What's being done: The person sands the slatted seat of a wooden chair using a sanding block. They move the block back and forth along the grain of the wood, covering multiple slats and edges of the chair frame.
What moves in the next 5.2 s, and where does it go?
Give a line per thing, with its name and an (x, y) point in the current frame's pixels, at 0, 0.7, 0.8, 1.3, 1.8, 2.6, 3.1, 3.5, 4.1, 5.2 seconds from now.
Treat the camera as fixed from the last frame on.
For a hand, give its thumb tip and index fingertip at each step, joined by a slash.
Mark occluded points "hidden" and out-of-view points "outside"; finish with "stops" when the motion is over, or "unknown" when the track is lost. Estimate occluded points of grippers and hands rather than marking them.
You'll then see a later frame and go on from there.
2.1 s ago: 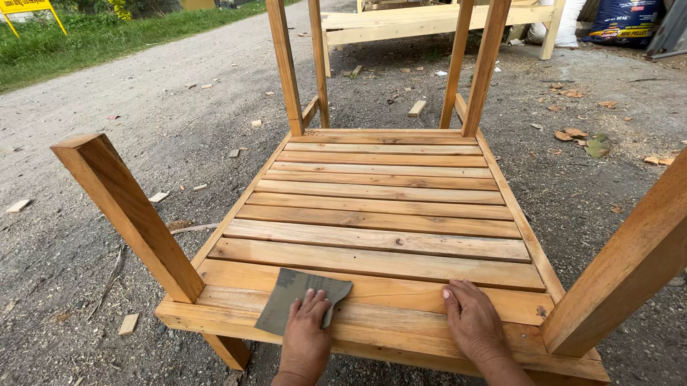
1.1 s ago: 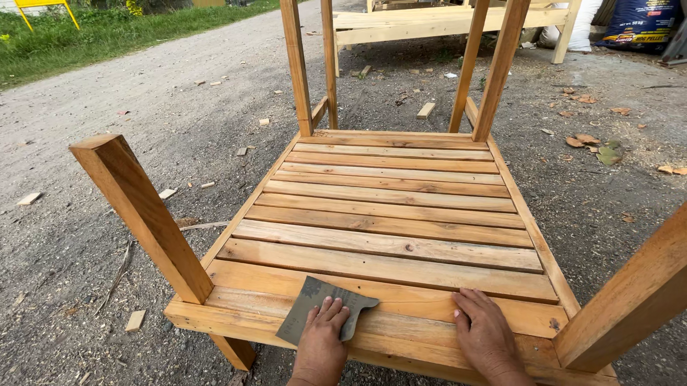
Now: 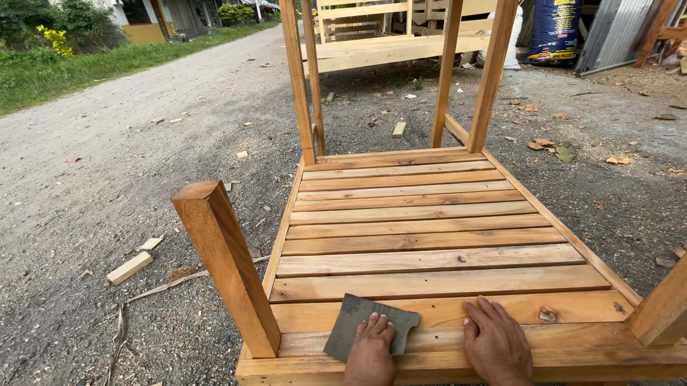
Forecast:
dark gray sandpaper sheet: (368, 329) (355, 345) (340, 349) (339, 348) (364, 335) (395, 323) (487, 339) (393, 328) (409, 323) (384, 343)
left hand: (384, 341)/(391, 323) (374, 368)/(375, 345) (363, 365)/(362, 347) (363, 367)/(364, 345) (370, 359)/(382, 337) (386, 317)/(389, 305) (309, 327)/(313, 304) (315, 318)/(314, 301) (320, 315)/(319, 306) (310, 309)/(314, 301)
right hand: (469, 321)/(469, 303) (476, 321)/(476, 305) (474, 319)/(476, 304) (469, 321)/(473, 306) (472, 318)/(475, 301) (410, 332)/(407, 315) (464, 354)/(447, 329) (371, 351)/(359, 329) (381, 343)/(376, 319) (354, 363)/(343, 336)

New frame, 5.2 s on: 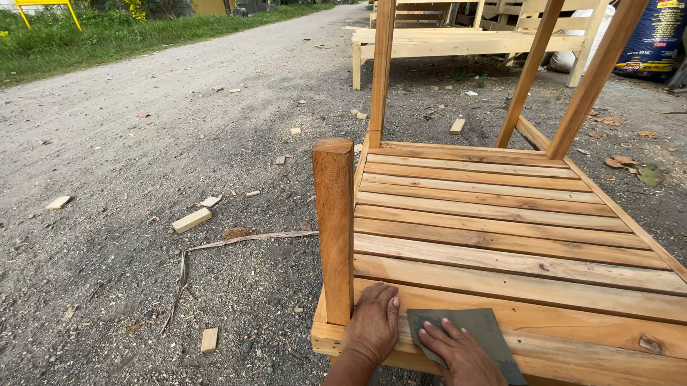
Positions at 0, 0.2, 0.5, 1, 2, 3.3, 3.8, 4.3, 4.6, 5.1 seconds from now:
dark gray sandpaper sheet: (462, 342) (437, 327) (517, 347) (452, 330) (499, 343) (407, 337) (404, 345) (543, 348) (431, 327) (419, 331)
left hand: (396, 295)/(395, 288) (394, 296)/(396, 291) (393, 294)/(392, 290) (396, 294)/(395, 293) (388, 269)/(395, 282) (378, 256)/(371, 272) (375, 253)/(371, 271) (390, 270)/(386, 277) (393, 269)/(391, 282) (405, 269)/(396, 270)
right hand: (428, 355)/(416, 327) (416, 337)/(399, 314) (499, 355)/(476, 328) (430, 350)/(420, 327) (472, 369)/(454, 335) (372, 343)/(360, 324) (363, 358)/(355, 332) (503, 352)/(501, 327) (410, 344)/(391, 326) (386, 351)/(384, 335)

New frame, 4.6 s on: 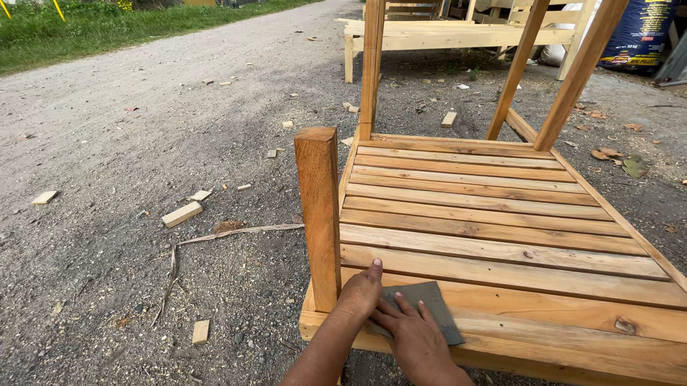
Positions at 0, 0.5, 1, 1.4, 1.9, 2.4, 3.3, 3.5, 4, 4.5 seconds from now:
dark gray sandpaper sheet: (413, 315) (402, 319) (552, 343) (423, 315) (438, 318) (550, 355) (469, 328) (447, 310) (434, 314) (410, 315)
left hand: (378, 259)/(376, 272) (388, 258)/(381, 260) (376, 252)/(378, 256) (396, 253)/(393, 258) (402, 255)/(398, 260) (399, 249)/(396, 255) (402, 248)/(399, 250) (388, 244)/(389, 255) (387, 235)/(388, 246) (375, 234)/(381, 246)
right hand: (393, 332)/(375, 315) (369, 339)/(368, 324) (506, 333)/(502, 318) (397, 327)/(386, 312) (419, 327)/(397, 299) (508, 351)/(497, 328) (440, 341)/(426, 313) (414, 318)/(409, 297) (406, 328)/(396, 304) (376, 328)/(366, 304)

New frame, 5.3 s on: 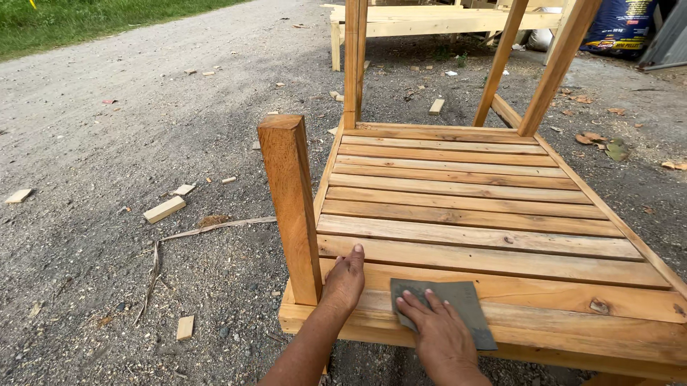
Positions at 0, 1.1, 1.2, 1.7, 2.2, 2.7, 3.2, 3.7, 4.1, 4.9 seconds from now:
dark gray sandpaper sheet: (439, 311) (480, 314) (455, 307) (451, 310) (575, 332) (479, 297) (438, 296) (408, 292) (468, 300) (473, 298)
left hand: (359, 245)/(357, 252) (374, 263)/(374, 258) (372, 262)/(372, 257) (376, 262)/(377, 261) (364, 275)/(365, 271) (366, 279)/(363, 271) (362, 275)/(365, 269) (362, 262)/(368, 263) (360, 261)/(362, 254) (364, 264)/(362, 259)
right hand: (421, 325)/(400, 302) (452, 324)/(438, 301) (433, 315)/(415, 299) (426, 322)/(412, 301) (537, 333)/(530, 323) (459, 319)/(455, 319) (415, 313)/(408, 315) (391, 311)/(380, 309) (441, 317)/(434, 318) (443, 299)/(437, 298)

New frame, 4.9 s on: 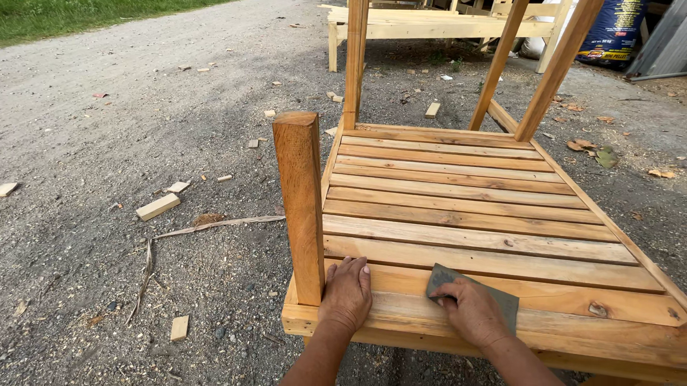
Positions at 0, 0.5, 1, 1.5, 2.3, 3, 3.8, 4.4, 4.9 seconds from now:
dark gray sandpaper sheet: (472, 300) (475, 299) (466, 304) (454, 296) (434, 291) (423, 291) (412, 291) (407, 292) (405, 310)
right hand: (442, 300)/(436, 300) (441, 301)/(433, 300) (434, 308)/(427, 308) (422, 299)/(414, 298) (402, 295)/(397, 294) (393, 298)/(388, 296) (384, 295)/(377, 293) (381, 296)/(371, 291) (371, 327)/(363, 302)

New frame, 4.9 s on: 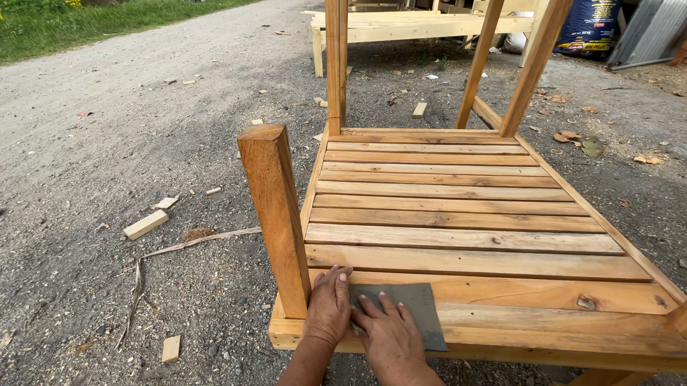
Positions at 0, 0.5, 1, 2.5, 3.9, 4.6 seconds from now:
dark gray sandpaper sheet: (395, 314) (556, 326) (625, 328) (520, 311) (508, 298) (573, 312)
left hand: (343, 273)/(350, 270) (356, 271)/(357, 271) (457, 296)/(452, 293) (448, 277)/(449, 277) (446, 276)/(445, 267) (487, 280)/(478, 271)
right hand: (362, 334)/(353, 309) (507, 317)/(507, 304) (571, 316)/(568, 303) (483, 318)/(480, 304) (480, 316)/(471, 300) (547, 319)/(546, 302)

